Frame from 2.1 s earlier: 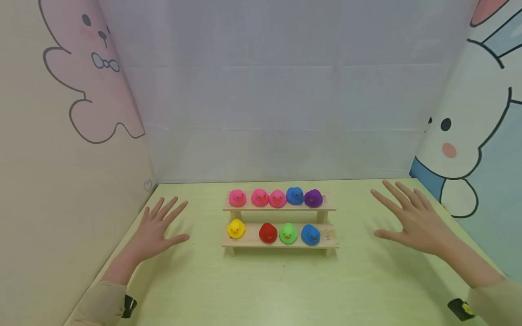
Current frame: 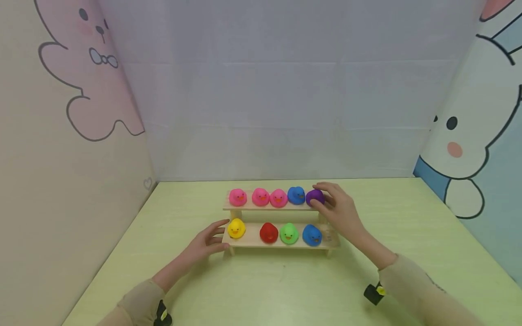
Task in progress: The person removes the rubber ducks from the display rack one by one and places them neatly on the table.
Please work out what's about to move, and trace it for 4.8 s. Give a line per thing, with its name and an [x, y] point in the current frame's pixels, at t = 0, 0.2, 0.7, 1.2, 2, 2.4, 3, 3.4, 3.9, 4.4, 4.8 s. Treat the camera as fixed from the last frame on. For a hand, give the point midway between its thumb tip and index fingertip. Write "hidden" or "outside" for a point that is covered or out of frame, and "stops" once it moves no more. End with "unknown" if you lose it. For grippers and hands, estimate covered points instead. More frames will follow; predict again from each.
purple rubber duck: [315, 198] [314, 199] [314, 198] [314, 197] [340, 181] [343, 190] [343, 202] stops
right hand: [311, 195] [312, 195] [312, 196] [314, 196] [340, 181] [343, 188] [342, 201] stops

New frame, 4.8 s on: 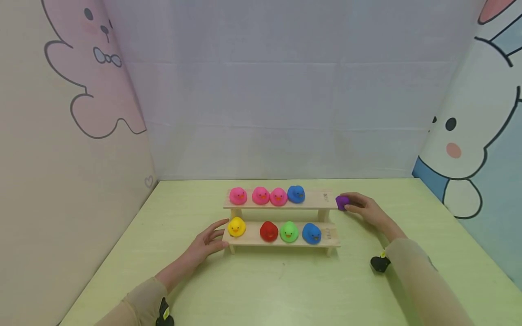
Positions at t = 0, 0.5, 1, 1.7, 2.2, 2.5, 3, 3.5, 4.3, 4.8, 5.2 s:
right hand: [342, 200] [343, 200] [342, 200] [342, 197] [334, 175] [319, 172] [299, 181] [297, 191] stops

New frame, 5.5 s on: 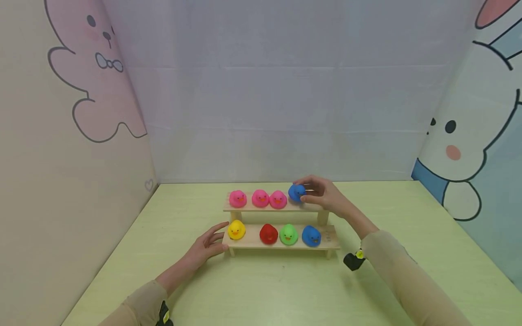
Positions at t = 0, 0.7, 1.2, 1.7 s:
blue rubber duck: [297, 193] [297, 194] [302, 190] [330, 179]
right hand: [298, 193] [298, 192] [303, 189] [330, 179]

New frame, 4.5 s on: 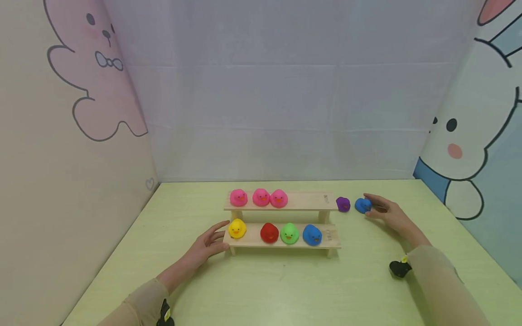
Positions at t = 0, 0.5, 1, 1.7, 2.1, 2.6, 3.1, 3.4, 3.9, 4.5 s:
right hand: [364, 203] [364, 202] [353, 183] [314, 176] [291, 179] [276, 192] stops

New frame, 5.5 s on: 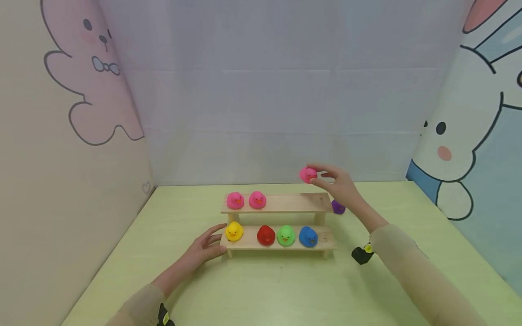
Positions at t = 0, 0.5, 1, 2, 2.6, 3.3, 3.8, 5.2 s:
pink rubber duck: [308, 175] [351, 169] [377, 184] [379, 207] stops
right hand: [309, 174] [353, 168] [377, 183] [381, 204] [381, 203] [381, 202] [381, 202] [285, 169]

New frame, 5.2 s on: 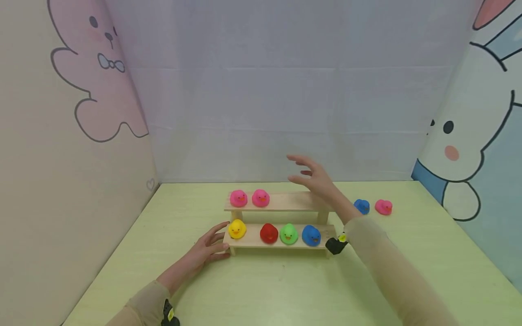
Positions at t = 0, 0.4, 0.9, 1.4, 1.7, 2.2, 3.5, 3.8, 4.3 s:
pink rubber duck: [260, 198] [260, 198] [260, 198] [260, 198] [260, 199] [260, 198] [305, 171] [316, 171] [334, 179]
right hand: [288, 167] [264, 181] [258, 196] [259, 196] [259, 196] [260, 195] [308, 169] [319, 169] [337, 177]

